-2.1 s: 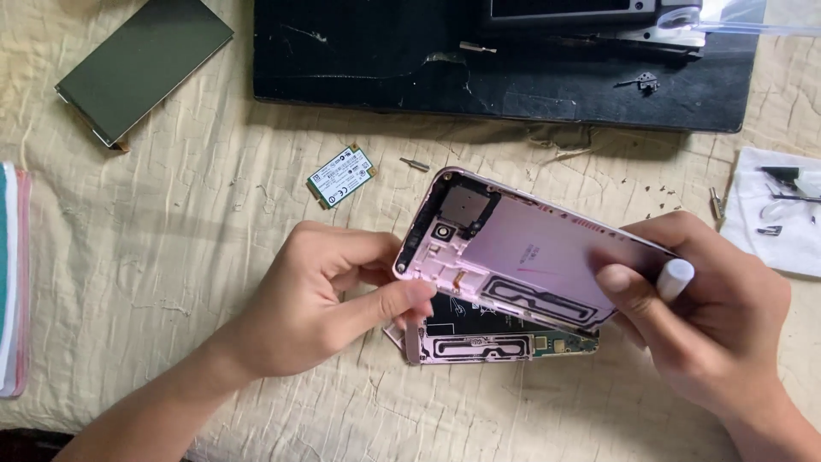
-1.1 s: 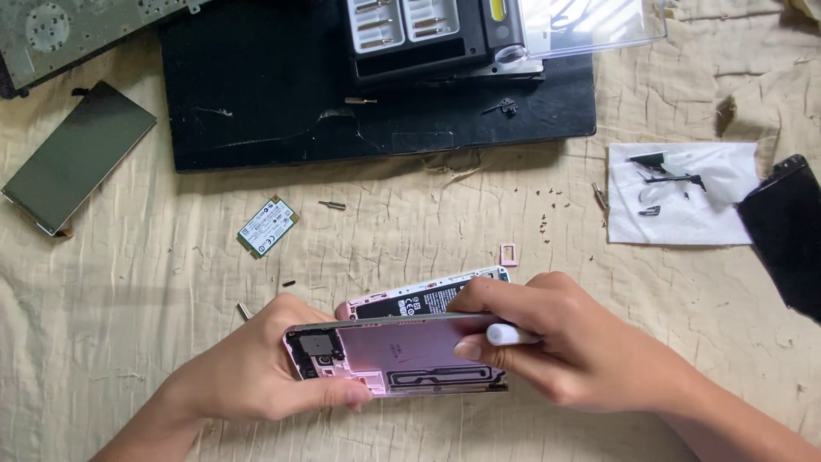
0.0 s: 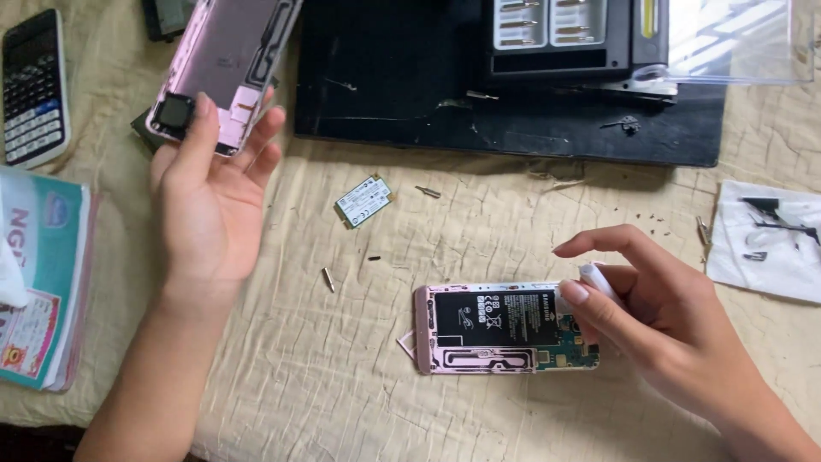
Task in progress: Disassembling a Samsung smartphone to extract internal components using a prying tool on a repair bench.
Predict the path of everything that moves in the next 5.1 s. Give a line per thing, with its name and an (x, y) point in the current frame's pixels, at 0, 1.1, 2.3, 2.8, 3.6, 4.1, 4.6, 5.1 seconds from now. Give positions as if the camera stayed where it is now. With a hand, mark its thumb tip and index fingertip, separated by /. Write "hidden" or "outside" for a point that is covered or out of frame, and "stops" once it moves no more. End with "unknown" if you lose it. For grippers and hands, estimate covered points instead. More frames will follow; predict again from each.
pink phone back cover: (228, 54) (297, 93) stops
Samsung phone body with battery: (508, 327) (506, 326) (507, 304) stops
pink L-shaped inner frame: (468, 358) (468, 358) (467, 323) (464, 336) (473, 354) (296, 181) (290, 199) (232, 168)
white precision screwdriver: (599, 284) (610, 321) (622, 287) (621, 283) (617, 278) stops
left hand: (209, 104)/(240, 82) (434, 309)/(423, 262) (465, 322)/(464, 269) (470, 346)/(460, 264) (478, 363)/(454, 264) (300, 182)/(344, 134) (343, 204)/(348, 175) (291, 164)/(199, 83)
right hand: (572, 289)/(559, 264) (575, 306)/(586, 311) (589, 292)/(604, 309) (580, 286)/(603, 312) (584, 282)/(609, 308) (584, 282)/(599, 308) (583, 284)/(594, 305) (582, 282)/(581, 279)

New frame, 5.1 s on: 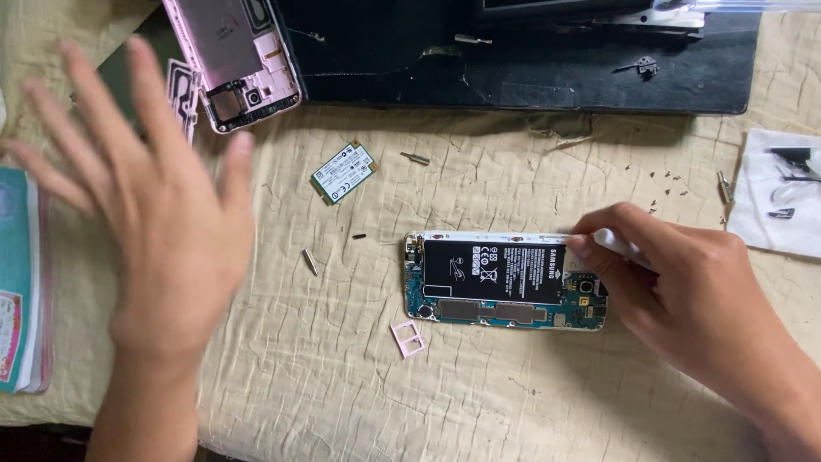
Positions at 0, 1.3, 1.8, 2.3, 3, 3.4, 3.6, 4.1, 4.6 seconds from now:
Samsung phone body with battery: (504, 280) (498, 299) (496, 297) (501, 309) (472, 312) (475, 309) (477, 305) (476, 308) (490, 286)
white precision screwdriver: (621, 248) (621, 281) (628, 334) (613, 330) (610, 334) (619, 326) (620, 323) (606, 339) (625, 293)
left hand: (252, 134)/(125, 38) (471, 332)/(451, 265) (452, 282)/(428, 273) (436, 295)/(422, 299) (377, 327)/(410, 332) (372, 349)/(400, 321) (371, 328)/(397, 313) (372, 321)/(395, 314) (389, 290)/(428, 279)
right hand: (587, 251)/(585, 247) (556, 301)/(558, 309) (571, 320)/(579, 307) (564, 335)/(568, 320) (571, 333)/(562, 310) (578, 325)/(566, 301) (575, 317)/(564, 295) (581, 322)/(564, 306) (573, 285)/(579, 286)

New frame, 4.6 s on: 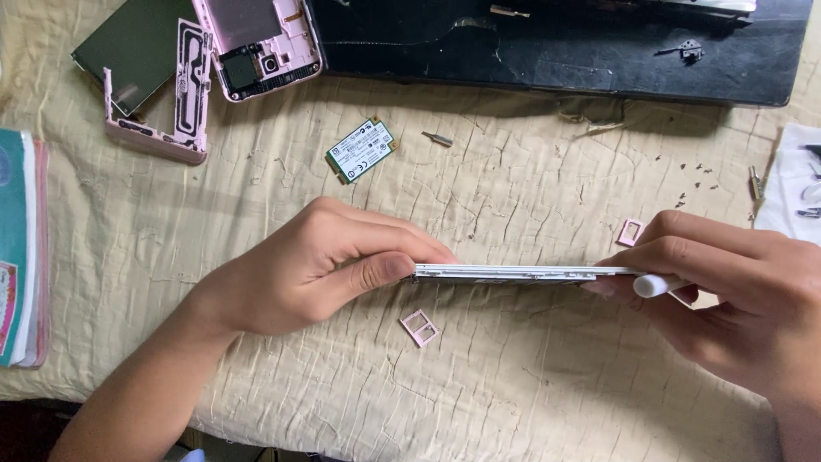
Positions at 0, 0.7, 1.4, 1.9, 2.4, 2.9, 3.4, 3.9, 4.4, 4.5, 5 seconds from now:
Samsung phone body with battery: (516, 273) (513, 275) (511, 279) (508, 282) (510, 265) (531, 245) (547, 247) (552, 248) (579, 251) stops
white precision screwdriver: (655, 285) (649, 294) (639, 239) (624, 242) (633, 249) (677, 224) (628, 305) (609, 305) (559, 340) (555, 345) (541, 306)
left hand: (415, 273)/(452, 263) (412, 263)/(441, 266) (417, 268)/(464, 280) (415, 252)/(457, 285) (437, 319)/(476, 258) (446, 295)/(447, 273) (452, 282)/(445, 255) (459, 284)/(445, 258) (513, 325)/(504, 278) (525, 331)/(520, 256) (526, 313)/(525, 266)
right hand: (600, 276)/(606, 276) (600, 275)/(610, 285) (595, 249)/(585, 208) (587, 252)/(581, 199) (598, 242)/(582, 210) (639, 217)/(634, 187) (599, 329)/(620, 286) (571, 329)/(596, 287) (518, 351)/(548, 335) (511, 347)/(545, 336) (543, 323)/(558, 307)

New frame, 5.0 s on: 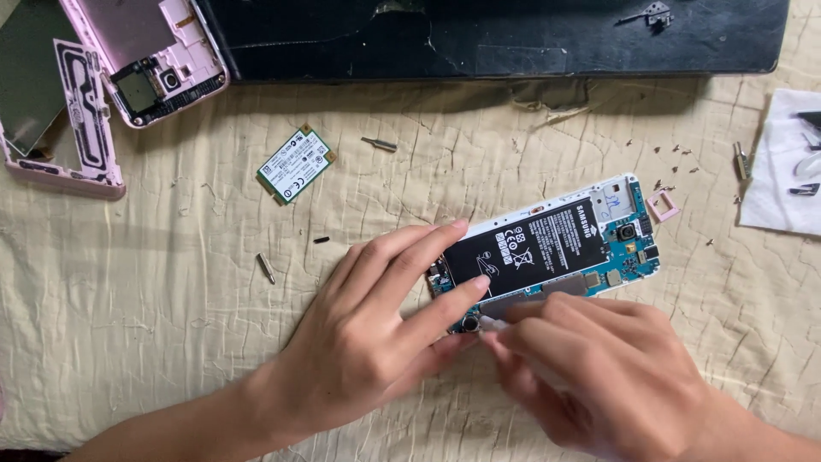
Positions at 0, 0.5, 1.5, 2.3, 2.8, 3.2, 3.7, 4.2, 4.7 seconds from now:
white precision screwdriver: (498, 327) (494, 319) (528, 327) (683, 262) (703, 247) (717, 238) (730, 228) (782, 220) (700, 312)
slim metal screwdriver bit: (267, 268) (267, 268) (267, 268) (267, 268) (267, 268) (267, 268) (352, 269) (460, 269) (605, 270)
left hand: (484, 333)/(480, 278) (483, 328)/(464, 244) (479, 332)/(469, 275) (317, 203)/(307, 189) (282, 154)/(272, 158) (248, 275)/(230, 246) (290, 316)/(276, 308) (321, 259)/(297, 262) (612, 280)/(596, 264)
right hand: (501, 346)/(515, 329) (504, 328)/(513, 316) (509, 324)/(523, 314) (705, 264)/(651, 281) unknown

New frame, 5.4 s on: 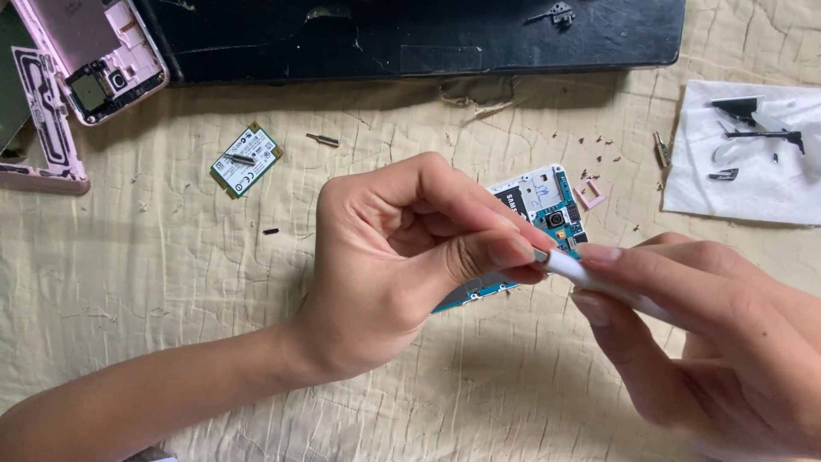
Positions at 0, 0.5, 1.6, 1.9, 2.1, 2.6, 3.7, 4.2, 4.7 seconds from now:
Samsung phone body with battery: (508, 218) (508, 218) (485, 235) (486, 236) (484, 234) (482, 238) (473, 240) (473, 240) (479, 236)
white precision screwdriver: (613, 286) (695, 310) (453, 304) (453, 308) (450, 301) hidden hidden (397, 312) hidden
slim metal screwdriver bit: (540, 257) (560, 280) hidden hidden hidden hidden hidden hidden hidden
left hand: (524, 254)/(506, 239) (510, 307)/(509, 276) (390, 255)/(393, 224) (390, 256)/(393, 220) (387, 254)/(390, 225) (380, 257)/(387, 228) (383, 250)/(391, 221) (388, 262)/(392, 222) (384, 261)/(390, 222)
right hand: (585, 284)/(606, 239) (641, 316)/(634, 320) (408, 293)/(454, 316) (409, 295)/(450, 316) (408, 292)/(447, 311) (369, 315)/(375, 304) (359, 354)/(397, 363) (359, 337)/(375, 306) (400, 312)/(373, 296)

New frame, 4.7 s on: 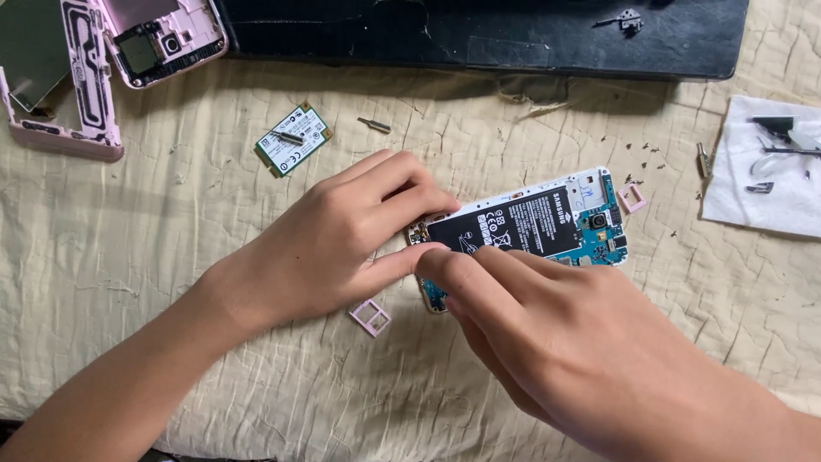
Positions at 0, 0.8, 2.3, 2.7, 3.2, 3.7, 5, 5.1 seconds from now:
Samsung phone body with battery: (520, 234) (517, 232) (517, 234) (528, 234) (539, 232) (543, 233) (555, 267) (555, 267)
white precision screwdriver: hidden hidden (700, 255) (777, 202) (724, 230) (723, 237) (727, 245) (724, 244)
slim metal screwdriver bit: hidden hidden (585, 240) (663, 185) hidden hidden hidden hidden
left hand: (440, 250)/(452, 211) (444, 254)/(450, 216) (454, 273)/(449, 259) (465, 258)/(454, 267) (471, 260)/(457, 278) (472, 258)/(454, 283) (666, 115)/(646, 155) (665, 104)/(652, 145)
right hand: (460, 301)/(434, 283) (463, 312)/(458, 301) (667, 257)/(673, 256) (728, 199)/(752, 184) (671, 225)/(696, 230) (669, 235)/(695, 234) (676, 221)/(705, 247) (676, 221)/(703, 247)

